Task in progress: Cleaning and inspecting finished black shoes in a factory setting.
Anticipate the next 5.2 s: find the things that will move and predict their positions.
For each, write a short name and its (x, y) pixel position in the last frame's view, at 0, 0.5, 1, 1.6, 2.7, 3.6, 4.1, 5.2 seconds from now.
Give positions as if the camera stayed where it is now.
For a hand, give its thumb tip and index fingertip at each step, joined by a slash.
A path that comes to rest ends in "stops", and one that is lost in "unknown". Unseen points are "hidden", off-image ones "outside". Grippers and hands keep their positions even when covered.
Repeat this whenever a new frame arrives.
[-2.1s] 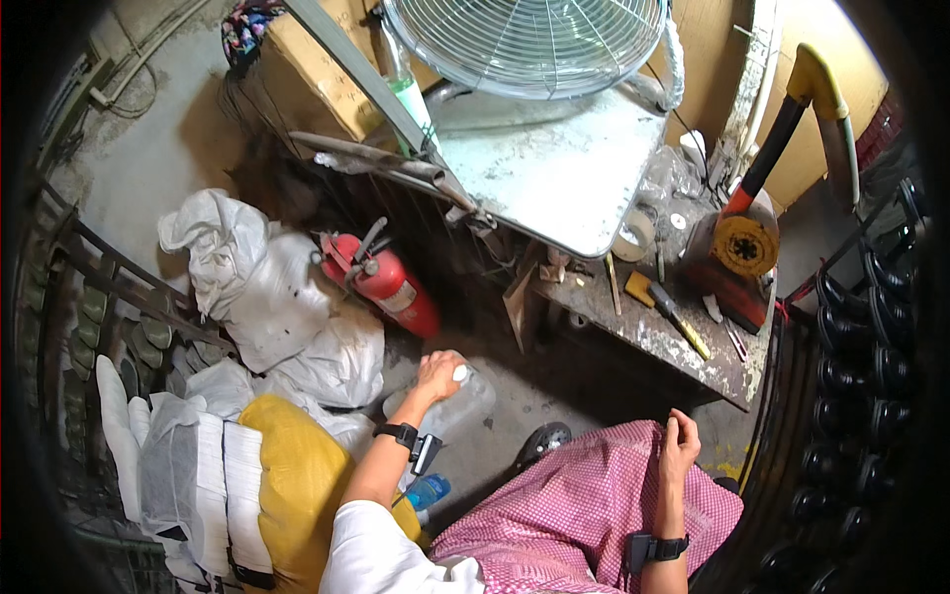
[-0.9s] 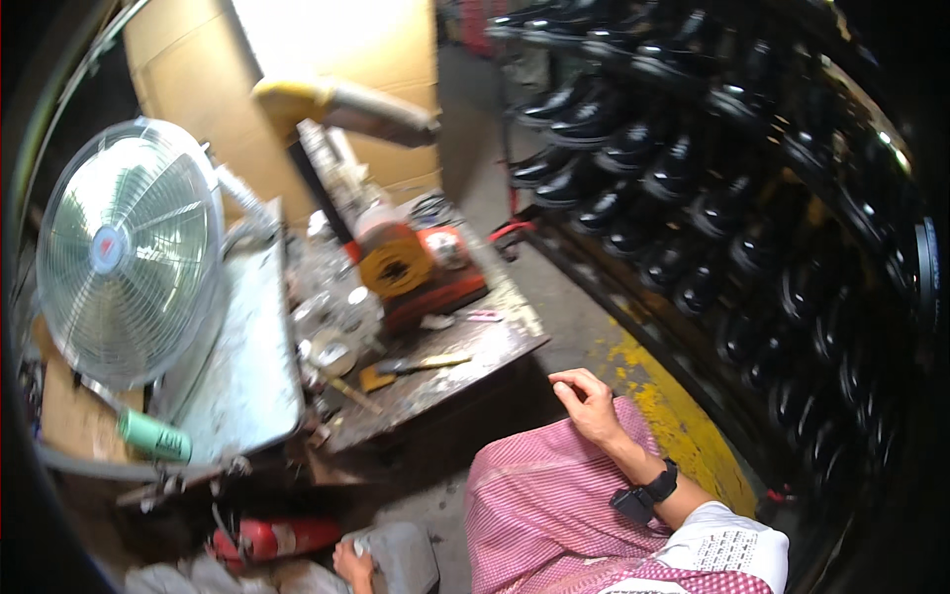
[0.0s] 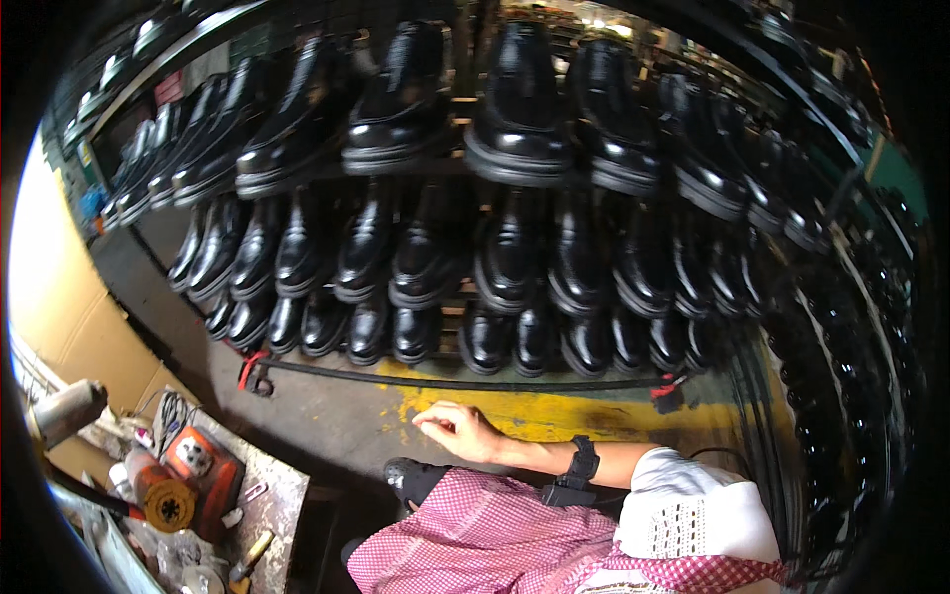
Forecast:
black leather shoe: (754, 273) (754, 273) (754, 273) (751, 266) (499, 441) (369, 504) (375, 498) (460, 454)
left hand: outside outside outside outside (394, 569)/(390, 548) (323, 544)/(345, 556) (406, 515)/(398, 515) (316, 537)/(338, 554)
right hand: (425, 426)/(419, 422) (681, 348)/(684, 337) (762, 293)/(751, 309) (750, 281)/(743, 293) (594, 456)/(569, 460) (474, 494)/(474, 446) (477, 494)/(481, 454) (563, 435)/(551, 443)

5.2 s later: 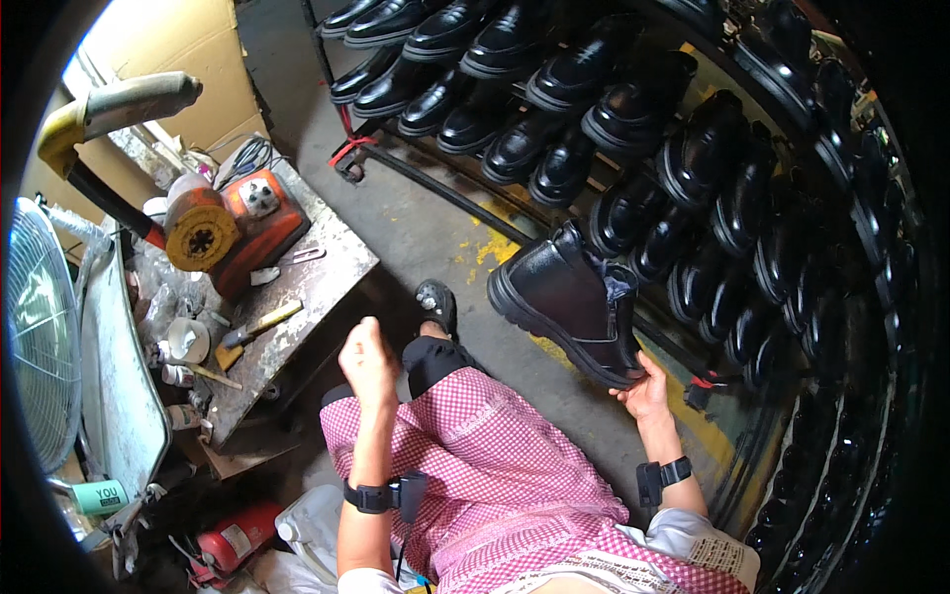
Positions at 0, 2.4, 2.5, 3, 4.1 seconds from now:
black leather shoe: (843, 335) (843, 335) (839, 338) hidden (468, 278)
left hand: (367, 316)/(378, 346) (542, 346)/(536, 337) (548, 345)/(545, 339) (544, 344)/(540, 342) (443, 333)/(431, 314)
right hand: (644, 352)/(628, 354) (814, 378)/(825, 371) (810, 365)/(824, 352) (799, 358)/(802, 344) (549, 331)/(525, 325)

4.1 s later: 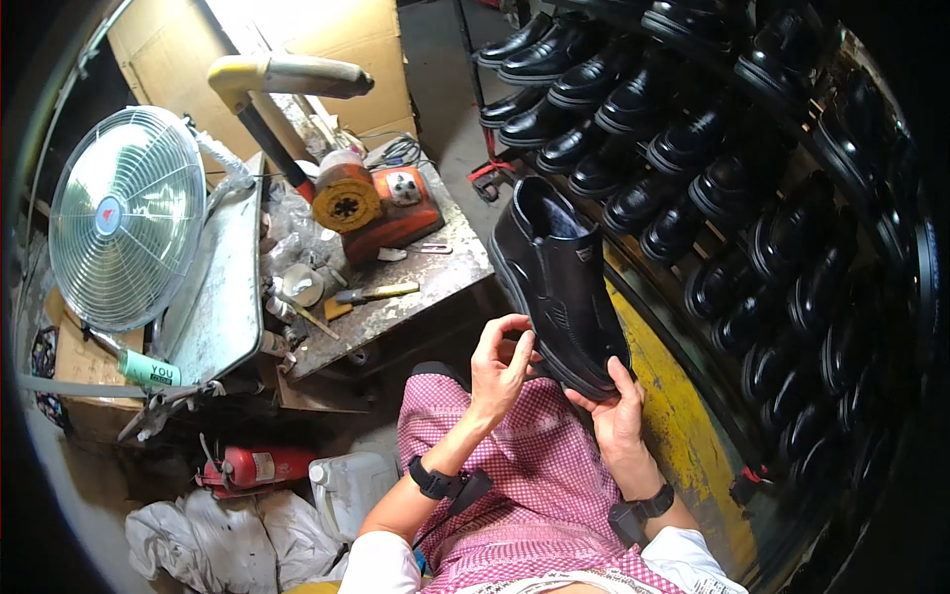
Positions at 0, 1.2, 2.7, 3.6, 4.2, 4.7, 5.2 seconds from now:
black leather shoe: (561, 290) (577, 320) (591, 297) (539, 326) (366, 416) (382, 401) (490, 377)
wooden-handled tool with gray wrapped tip: (377, 293) (377, 293) (377, 293) (377, 293) (377, 293) (401, 273) (582, 341)
left hand: (530, 337)/(525, 319) (579, 303)/(569, 333) (533, 330)/(527, 315) (514, 345)/(484, 311) (353, 432)/(361, 432) (370, 414)/(387, 421) (484, 378)/(497, 373)
right hand: (617, 360)/(600, 351) (622, 383)/(637, 375) (630, 377)/(627, 365) (621, 372)/(622, 332) (411, 309)/(406, 277) (455, 286)/(455, 271) (620, 379)/(615, 360)

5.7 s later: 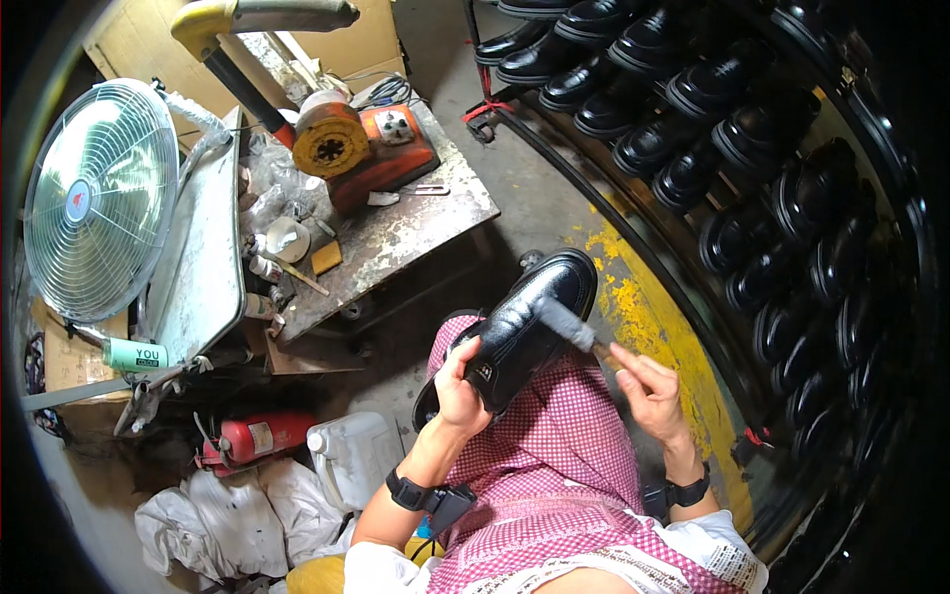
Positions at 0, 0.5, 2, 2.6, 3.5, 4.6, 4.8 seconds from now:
black leather shoe: (512, 334) (508, 344) (504, 342) (505, 343) (504, 351) (526, 316) (553, 299)
wooden-handled tool with gray wrapped tip: (579, 333) (549, 347) (589, 287) (541, 339) (653, 263) (696, 323) (708, 315)
left hand: (471, 339)/(510, 325) (475, 356)/(511, 332) (473, 354)/(505, 335) (476, 356)/(507, 341) (470, 360)/(499, 352) (559, 362)/(569, 365) (581, 330)/(573, 321)
right hand: (622, 374)/(617, 346) (607, 375)/(598, 352) (631, 338)/(631, 309) (593, 378)/(583, 353) (664, 315)/(670, 289) (658, 344)/(676, 285) (661, 343)/(659, 311)

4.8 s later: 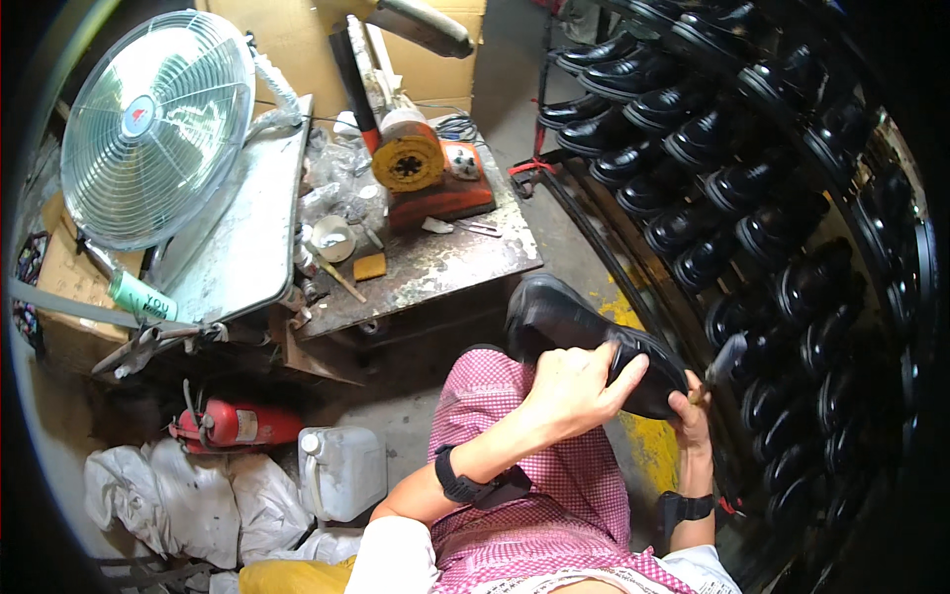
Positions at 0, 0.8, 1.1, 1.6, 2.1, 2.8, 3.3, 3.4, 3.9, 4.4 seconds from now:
black leather shoe: (594, 345) (633, 420) (629, 420) (724, 469) (838, 495) (851, 469) hidden hidden hidden hidden
black leather shoe: hidden hidden hidden (852, 423) (852, 423) (852, 423) (820, 480) (804, 497) (649, 324) (599, 223)
wooden-handled tool with gray wrapped tip: (718, 368) (708, 424) (702, 431) (763, 508) (802, 570) (847, 464) (799, 439) (786, 432) (700, 389) (660, 284)
left hand: (618, 371)/(609, 364) (605, 346)/(619, 341) (615, 356)/(612, 338) (620, 377)/(628, 368) (599, 380)/(605, 380) (590, 384)/(598, 379) (610, 398)/(615, 387) (620, 396)/(625, 385) (651, 389)/(607, 312) (570, 355)/(574, 337)
right hand: (671, 395)/(671, 370) (678, 456)/(671, 429) (664, 468)/(668, 435) (700, 533)/(694, 523) (805, 536)/(797, 543) (840, 454)/(828, 466) (765, 532)/(768, 531) (747, 543)/(748, 516) (662, 428)/(643, 414) (631, 293)/(616, 301)

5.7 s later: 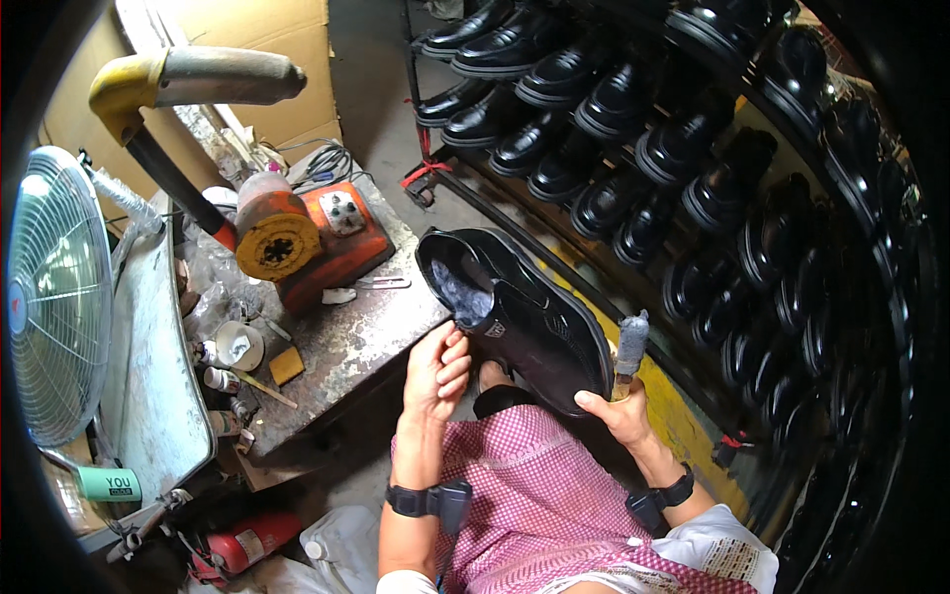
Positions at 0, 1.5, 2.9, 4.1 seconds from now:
black leather shoe: (520, 319) (561, 383) (806, 408) (846, 354)
wooden-handled tool with gray wrapped tip: (628, 356) (662, 383) (789, 471) (838, 379)
left hand: (442, 322)/(444, 341) (550, 362)/(545, 375) (587, 396)/(591, 383) unknown
right hand: (582, 396)/(592, 368) (617, 429)/(624, 393) (763, 472)/(758, 458) (822, 355)/(816, 361)

